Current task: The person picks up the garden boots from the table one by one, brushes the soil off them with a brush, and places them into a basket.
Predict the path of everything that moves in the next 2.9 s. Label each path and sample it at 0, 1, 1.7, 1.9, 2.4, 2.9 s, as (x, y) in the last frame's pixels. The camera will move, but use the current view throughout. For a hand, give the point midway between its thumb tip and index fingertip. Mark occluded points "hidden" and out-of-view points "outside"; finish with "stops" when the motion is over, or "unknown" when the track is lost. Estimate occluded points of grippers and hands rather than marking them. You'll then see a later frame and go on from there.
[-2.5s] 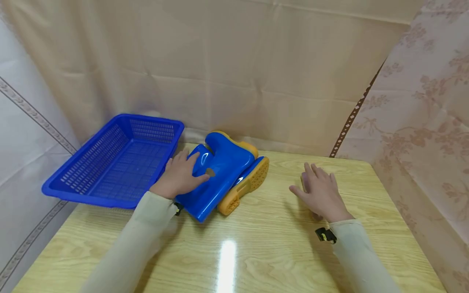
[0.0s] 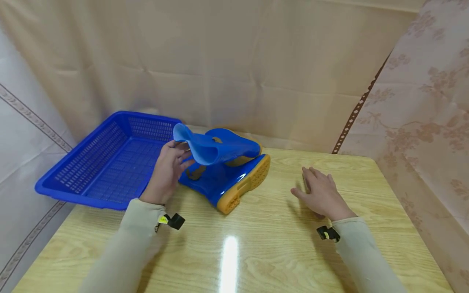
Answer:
blue rubber boot with yellow sole: (220, 148) (219, 149) (219, 159) (218, 160) (216, 141) (222, 129)
brown clump of soil: (217, 140) (215, 145) (215, 157) (214, 159) hidden hidden
left hand: (186, 145) (212, 154) (220, 168) (216, 174) (205, 124) (217, 87)
right hand: (297, 178) (302, 184) (303, 192) (301, 192) (303, 194) (306, 186)

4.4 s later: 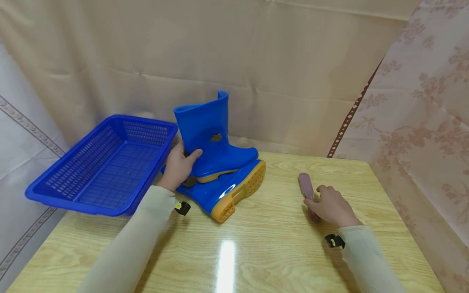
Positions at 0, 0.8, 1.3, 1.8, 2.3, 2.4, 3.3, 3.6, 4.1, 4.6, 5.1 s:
blue rubber boot with yellow sole: (209, 141) (217, 137) (213, 141) (213, 142) (211, 141) (210, 140) (214, 141) (215, 140) (214, 146) (219, 147) (232, 146)
pink scrubbing brush: (309, 193) (306, 190) (300, 166) (269, 151) (263, 149) (261, 148) (246, 148) (245, 150) (245, 151) (251, 149) (253, 145)
brown clump of soil: (216, 138) (226, 132) (223, 138) (222, 139) (219, 137) (219, 136) (220, 136) (219, 137) (225, 143) (231, 150) (238, 147)
left hand: (199, 143) (206, 138) (206, 145) (204, 146) (196, 141) (197, 142) (197, 144) (200, 145) (203, 146) (210, 139) (212, 139)
right hand: (310, 196) (312, 206) (299, 179) (270, 161) (267, 160) (266, 159) (255, 159) (256, 160) (258, 160) (264, 158) (265, 154)

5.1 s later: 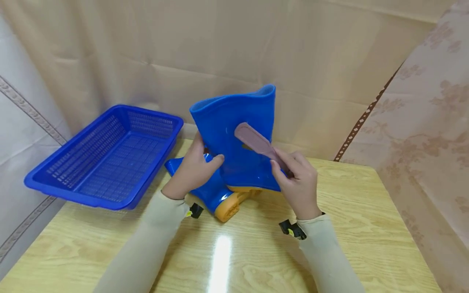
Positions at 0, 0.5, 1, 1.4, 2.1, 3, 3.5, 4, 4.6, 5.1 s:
pink scrubbing brush: (262, 146) (261, 146) (264, 148) (265, 147) (263, 148) (264, 147) (268, 147) (269, 152) (270, 148) (269, 144)
brown clump of soil: (245, 146) (244, 144) (243, 142) (243, 140) (238, 139) (241, 139) (248, 145) (246, 141) (243, 136) (245, 135)
left hand: (219, 137) (215, 138) (210, 138) (214, 138) (209, 138) (217, 142) (221, 146) (217, 145) (216, 143) (220, 142)

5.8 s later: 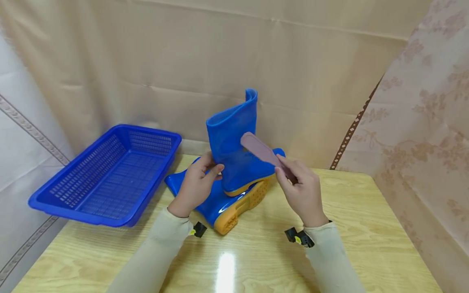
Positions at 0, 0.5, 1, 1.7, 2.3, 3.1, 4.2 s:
left hand: (223, 159) (223, 156) (219, 155) (214, 155) (217, 155) stops

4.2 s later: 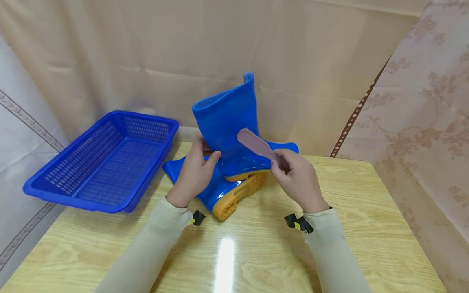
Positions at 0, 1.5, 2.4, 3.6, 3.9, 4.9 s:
pink scrubbing brush: (261, 148) (257, 148) (273, 146) (266, 151) (260, 147) (282, 138)
brown clump of soil: hidden hidden (248, 158) (258, 219) stops
right hand: (273, 158) (268, 160) (280, 158) (275, 163) (271, 161) (287, 153)

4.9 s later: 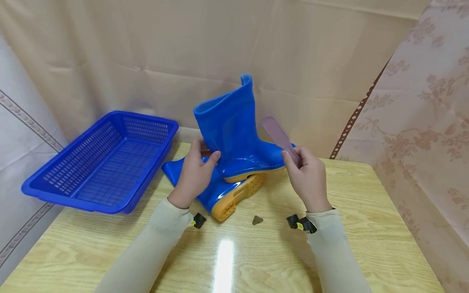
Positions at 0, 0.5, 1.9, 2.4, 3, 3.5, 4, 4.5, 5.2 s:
blue rubber boot with yellow sole: (234, 137) (238, 138) (237, 152) (238, 149) (234, 148) (238, 149) (249, 135) (258, 140) (268, 138)
pink scrubbing brush: (281, 139) (298, 132) (293, 133) (272, 143) (265, 147) (267, 147) (281, 137) (278, 139) (276, 141)
left hand: (216, 144) (215, 145) (217, 129) (220, 140) (244, 148) (242, 146) (244, 127) (241, 135) (241, 137)
right hand: (287, 155) (296, 152) (293, 151) (275, 158) (269, 164) (273, 161) (287, 152) (282, 154) (280, 155)

